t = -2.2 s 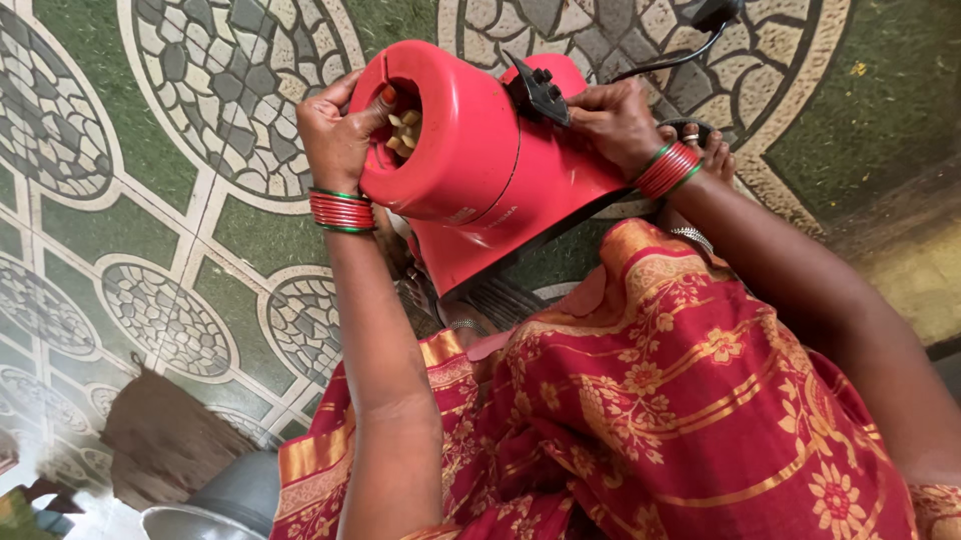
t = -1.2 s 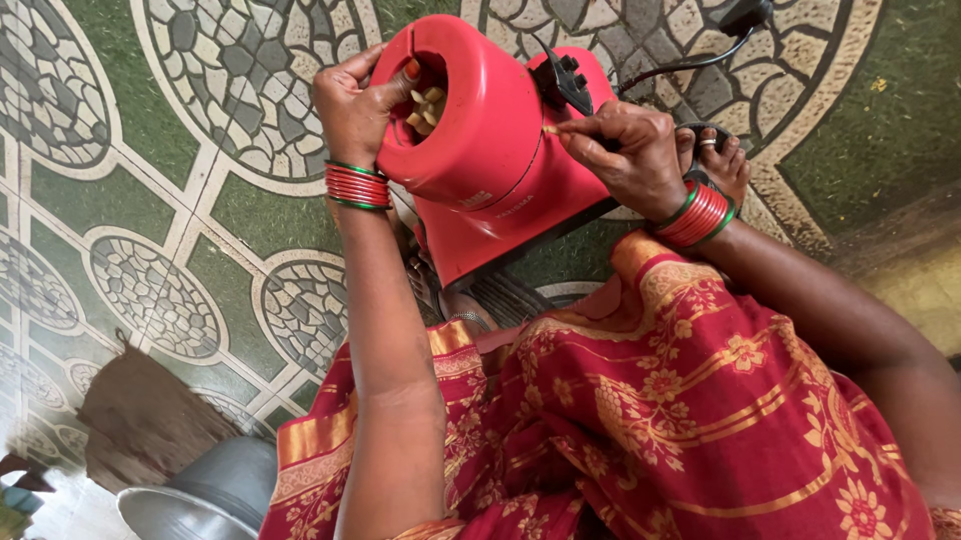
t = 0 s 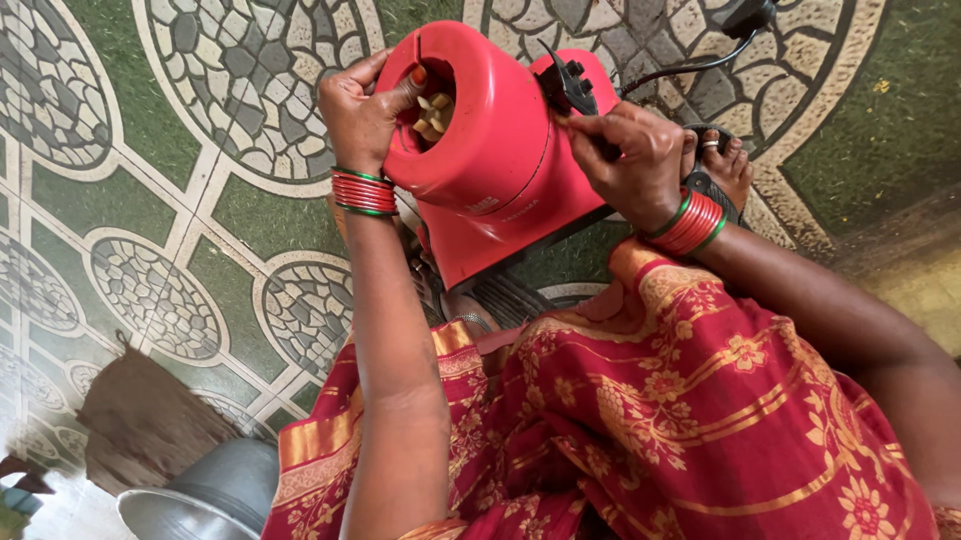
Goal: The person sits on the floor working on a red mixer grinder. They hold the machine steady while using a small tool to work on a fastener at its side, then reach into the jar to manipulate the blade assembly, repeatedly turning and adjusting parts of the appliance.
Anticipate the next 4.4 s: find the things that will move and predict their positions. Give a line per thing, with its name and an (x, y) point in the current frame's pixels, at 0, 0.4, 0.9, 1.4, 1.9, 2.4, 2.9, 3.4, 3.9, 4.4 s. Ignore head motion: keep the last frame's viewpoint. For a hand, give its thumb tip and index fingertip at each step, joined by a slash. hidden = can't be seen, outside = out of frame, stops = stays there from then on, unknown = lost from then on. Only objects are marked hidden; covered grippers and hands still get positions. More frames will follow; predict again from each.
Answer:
small thin stick tool: (562, 120) (553, 125) (550, 152) (562, 135) (560, 142) (553, 150) (554, 153) (565, 141) (551, 156) (560, 146)
right hand: (573, 133)/(574, 123) (566, 131)/(567, 121) (564, 156)/(565, 150) (580, 142)/(584, 135) (576, 135)/(576, 135) (566, 151)/(571, 148) (569, 152)/(572, 147) (574, 142)/(579, 143) (564, 152)/(569, 148) (572, 152)/(576, 147)

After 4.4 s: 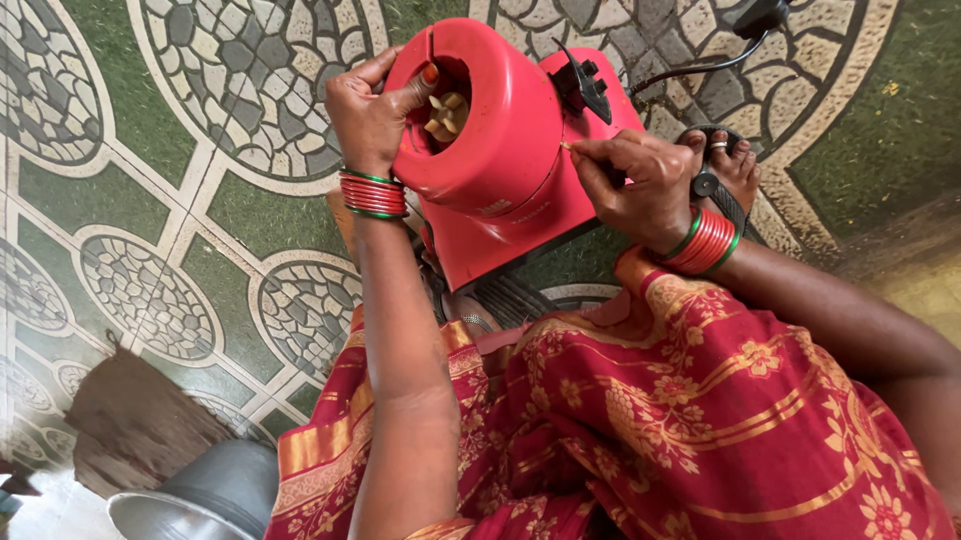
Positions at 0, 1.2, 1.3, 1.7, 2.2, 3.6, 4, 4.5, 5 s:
small thin stick tool: (566, 145) (571, 123) (569, 122) (575, 134) (569, 123) (574, 126) (589, 132) (582, 121) (573, 125)
right hand: (579, 152)/(583, 146) (575, 138)/(576, 125) (573, 141)/(575, 125) (579, 151)/(583, 141) (576, 138)/(579, 126) (581, 144)/(583, 132) (587, 151)/(591, 141) (595, 143)/(596, 128) (581, 142)/(583, 129)

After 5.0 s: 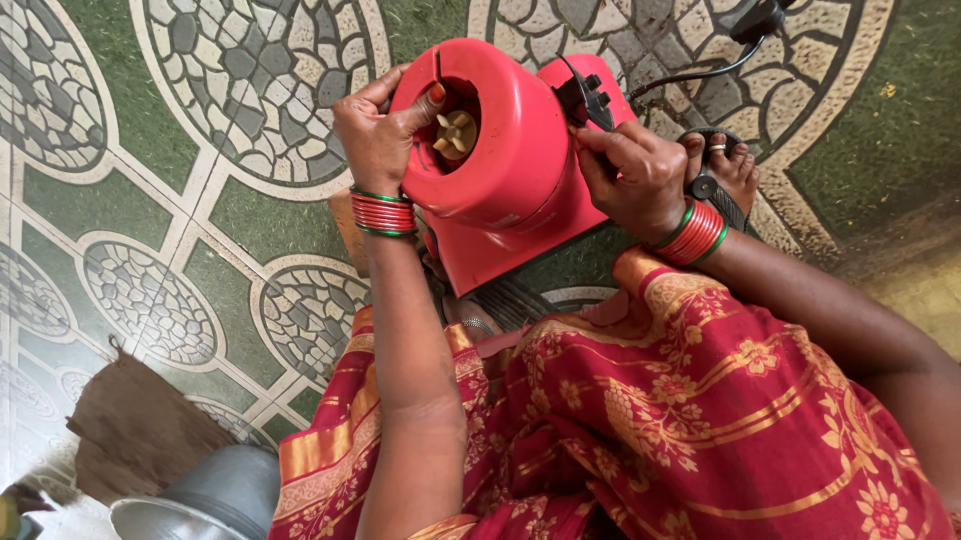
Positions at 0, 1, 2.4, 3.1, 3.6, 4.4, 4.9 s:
red mixer grinder base: (508, 154) (523, 154) (552, 129) (538, 117) stops
small thin stick tool: (572, 129) (601, 137) (669, 108) (641, 106) (622, 128) (598, 151) (614, 143)
left hand: (442, 91)/(416, 64) (462, 83)/(431, 55) (549, 15)/(487, 10) (530, 3)/outside (533, 2)/outside (524, 7)/(469, 19) (534, 6)/(472, 27)
right hand: (581, 146)/(582, 133) (611, 146)/(617, 140) (676, 95)/(683, 89) (644, 85)/(643, 83) (632, 114)/(624, 116) (629, 136)/(614, 134) (629, 136)/(622, 135)

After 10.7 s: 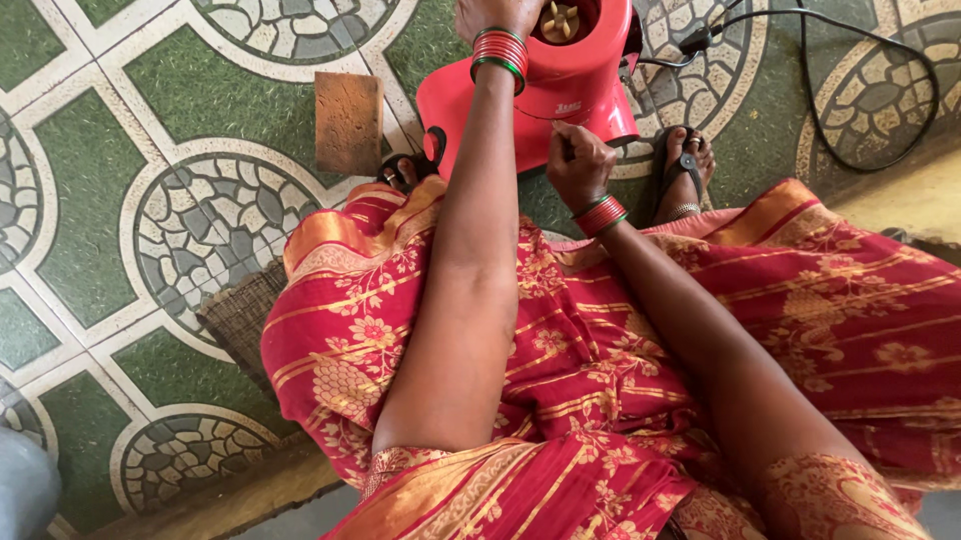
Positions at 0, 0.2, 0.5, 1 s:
small thin stick tool: (556, 125) (586, 113) (563, 122) (598, 105)
right hand: (556, 122)/(555, 119) (585, 112)/(586, 108) (564, 121)/(564, 117) (607, 102)/(601, 100)

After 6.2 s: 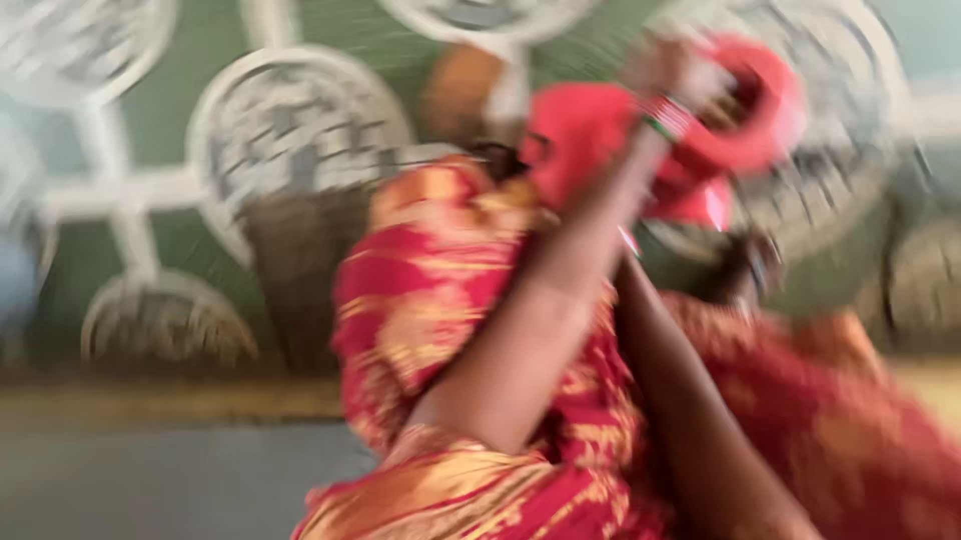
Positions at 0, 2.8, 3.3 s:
right hand: (595, 147)/(601, 146) (659, 165)/(665, 161) (592, 155)/(612, 148)

